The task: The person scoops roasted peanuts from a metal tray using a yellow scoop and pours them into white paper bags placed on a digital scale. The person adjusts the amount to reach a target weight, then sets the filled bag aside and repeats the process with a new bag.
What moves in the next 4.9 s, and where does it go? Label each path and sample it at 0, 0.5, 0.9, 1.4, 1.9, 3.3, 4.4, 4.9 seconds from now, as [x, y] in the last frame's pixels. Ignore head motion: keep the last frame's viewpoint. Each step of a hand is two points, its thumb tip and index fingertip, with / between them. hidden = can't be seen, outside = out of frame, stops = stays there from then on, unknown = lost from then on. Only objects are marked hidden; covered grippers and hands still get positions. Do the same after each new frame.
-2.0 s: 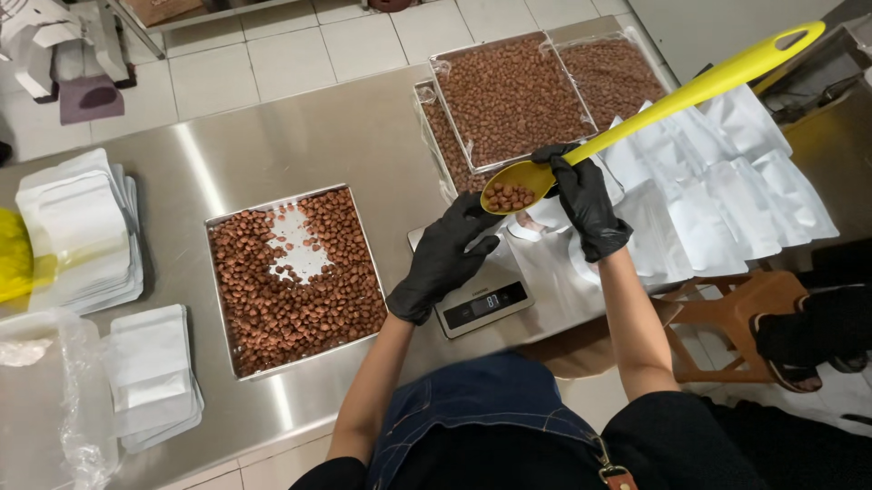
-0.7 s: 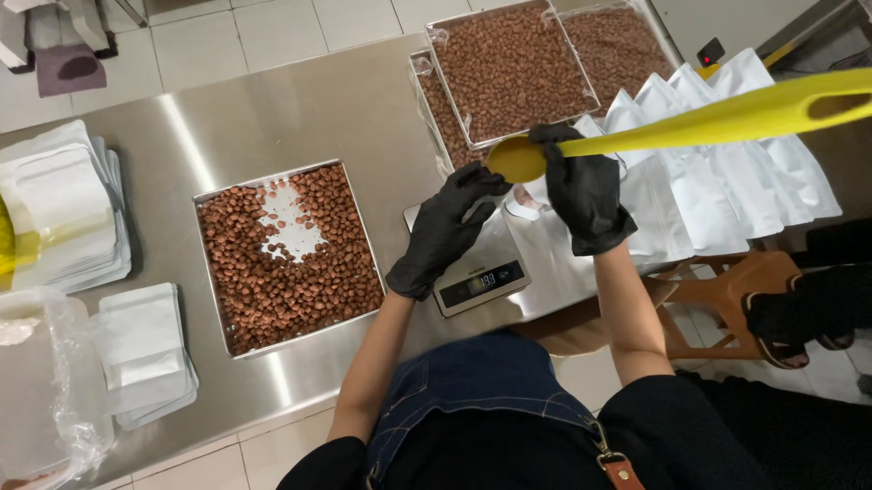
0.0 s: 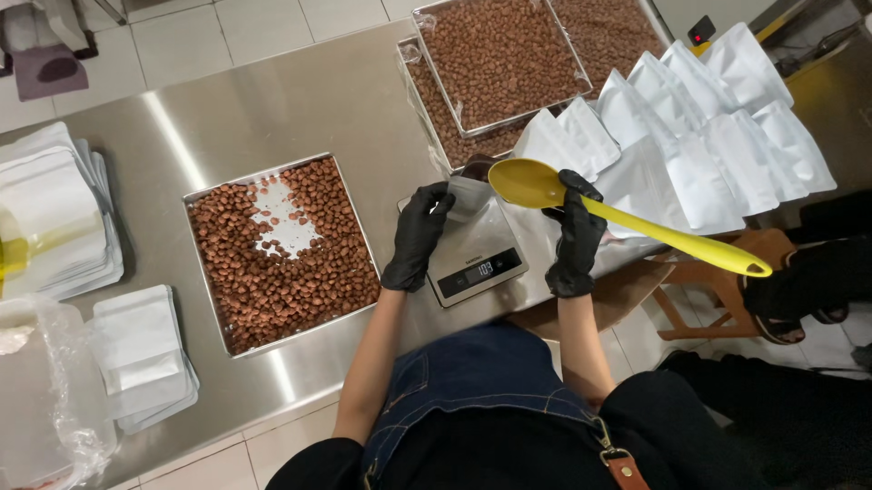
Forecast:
yellow long-handled scoop: [616, 216] [623, 228] [566, 268] [395, 319] [359, 287] [310, 261] [317, 268] [317, 268]
left hand: [457, 193]/[448, 184] [455, 198]/[449, 193] [395, 215]/[393, 201] [282, 307]/[272, 292] [247, 256]/[224, 236] [255, 218]/[245, 211] [441, 216]/[434, 195] [460, 191]/[457, 187]
right hand: [571, 183]/[571, 176] [585, 192]/[587, 192] [506, 235]/[515, 226] [334, 306]/[332, 295] [319, 264]/[314, 247] [296, 238]/[280, 224] [491, 182]/[502, 164] [503, 181]/[502, 163]

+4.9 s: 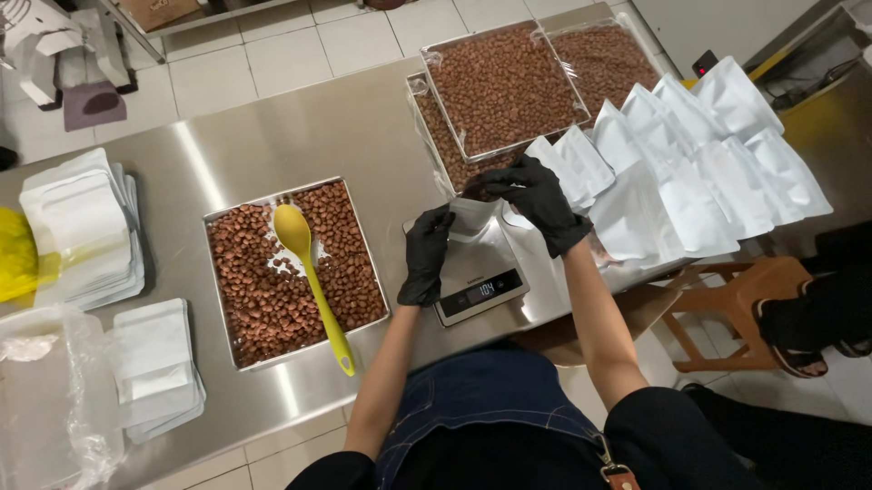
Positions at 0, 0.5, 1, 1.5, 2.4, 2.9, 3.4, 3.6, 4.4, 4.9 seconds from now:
white pouch with peanuts: [476, 212] [472, 210] [475, 209] [475, 209] [477, 203] [466, 209] [405, 231] [352, 260] [250, 291] [241, 294]
left hand: [451, 208]/[448, 205] [446, 212]/[444, 204] [403, 247]/[410, 234] [406, 237]/[412, 224] [504, 218]/[471, 173] [469, 198]/[461, 190] [397, 248]/[403, 239] [336, 266]/[334, 250] [188, 298]/[189, 281] [204, 290]/[211, 279]
right hand: [485, 195]/[483, 179] [535, 186]/[533, 176] [547, 234]/[545, 225] [533, 212]/[534, 203] [484, 210]/[494, 181] [480, 200]/[485, 187] [423, 215]/[422, 199] [376, 230]/[379, 220] [239, 297]/[253, 261] [242, 299]/[241, 276]

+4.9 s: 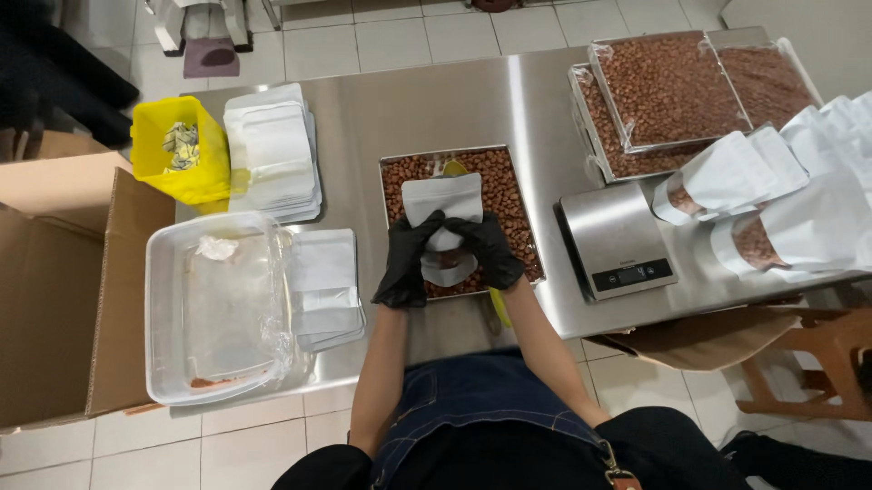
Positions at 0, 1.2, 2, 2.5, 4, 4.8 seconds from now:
left hand: [453, 208]/[436, 205] [450, 198]/[439, 196] [431, 200]/[420, 186] [426, 202]/[408, 190] [460, 184]/[451, 189] [445, 189]/[446, 189]
right hand: [448, 230]/[443, 211] [445, 216]/[445, 196] [467, 199]/[467, 188] [447, 193]/[457, 181] [463, 203]/[463, 180] [454, 195]/[461, 185]

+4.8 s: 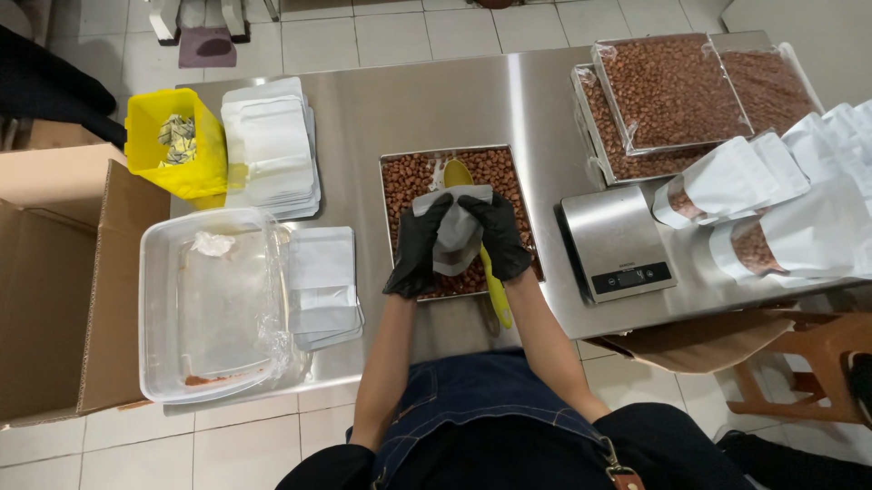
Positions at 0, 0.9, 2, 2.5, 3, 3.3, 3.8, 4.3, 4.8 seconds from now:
white pouch with peanuts: [455, 230] [461, 223] [654, 238] [760, 248] [752, 242] [725, 242] stops
empty white window pouch: [323, 280] [323, 280] [323, 280] [323, 280] [323, 280] [323, 280] [323, 280] [323, 280] [298, 275]
left hand: [448, 193]/[448, 192] [462, 203]/[456, 213] [676, 197]/[668, 182] [746, 259]/[743, 238] [755, 278]/[752, 249] [736, 251]/[738, 224] [404, 257]/[402, 239] [331, 307]/[265, 285] [327, 308]/[263, 287]
right hand: [456, 197]/[463, 187] [474, 222]/[465, 209] [691, 264]/[703, 246] [790, 264]/[792, 266] [767, 263]/[784, 261] [784, 256]/[839, 255] [465, 256]/[455, 245] [306, 270]/[298, 231] [300, 271]/[289, 239]

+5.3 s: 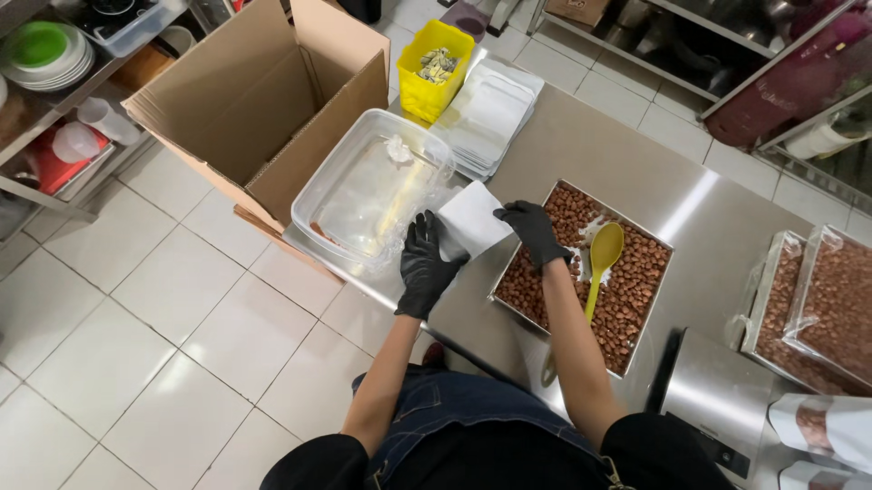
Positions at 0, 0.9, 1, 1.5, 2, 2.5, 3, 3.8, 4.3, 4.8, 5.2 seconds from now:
empty white window pouch: [467, 223] [594, 248] [590, 257] [617, 243] [621, 251] [619, 264] [626, 266] [606, 270] [612, 275] stops
left hand: [468, 260]/[430, 210] [614, 260]/[597, 259] [600, 260]/[592, 262] [641, 280]/[618, 284] [590, 231]/[594, 222] [590, 234]/[583, 217] [621, 241]/[621, 211] [594, 232]/[587, 213] [587, 237]/[573, 237] [600, 242]/[590, 231] [605, 240]/[609, 220]
right hand: [499, 207]/[501, 202] [604, 275]/[602, 273] [598, 277]/[600, 280] [644, 271]/[636, 273] [666, 293]/[663, 281] [663, 300]/[675, 285] [650, 300]/[666, 288] [639, 294]/[640, 277] [644, 307]/[651, 290] [647, 304]/[655, 288] [653, 298]/[656, 284]

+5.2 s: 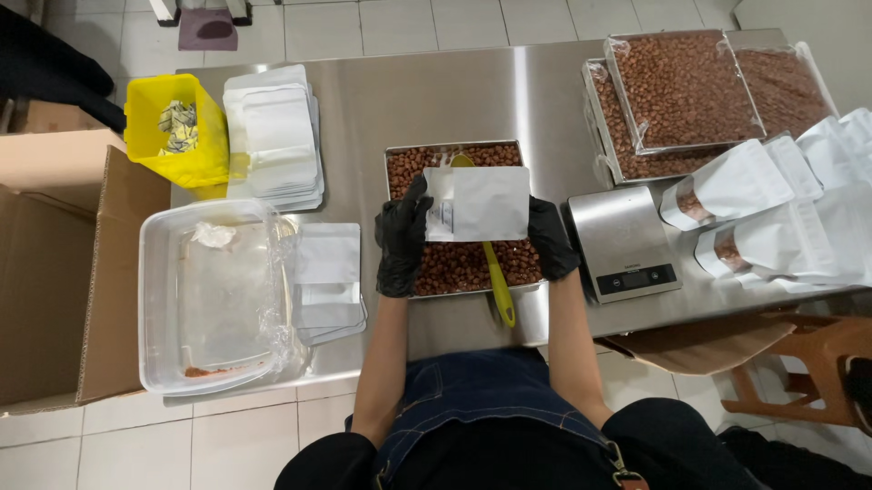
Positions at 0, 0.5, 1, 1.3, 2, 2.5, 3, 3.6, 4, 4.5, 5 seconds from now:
empty white window pouch: [476, 204] [468, 199] [465, 198] [464, 198] [456, 204] [459, 202] [456, 197] [452, 200] [454, 207] [455, 211] [463, 203]
left hand: [432, 198]/[420, 180] [425, 199]/[407, 197] [413, 193]/[404, 188] [407, 195]/[403, 194] [421, 201]/[413, 192] [421, 194]/[413, 188] [392, 196]/[388, 186] [400, 193]/[381, 188] [411, 181]/[389, 183] [401, 199]/[387, 176] [414, 209]/[410, 201]
right hand: [503, 219]/[499, 204] [503, 212]/[497, 201] [501, 213]/[501, 186] [498, 208]/[506, 177] [509, 200]/[508, 182] [513, 199]/[510, 186] [498, 205]/[504, 176] [503, 181]/[508, 173] [506, 184]/[508, 178] [498, 186]/[499, 184] [502, 185]/[503, 187]

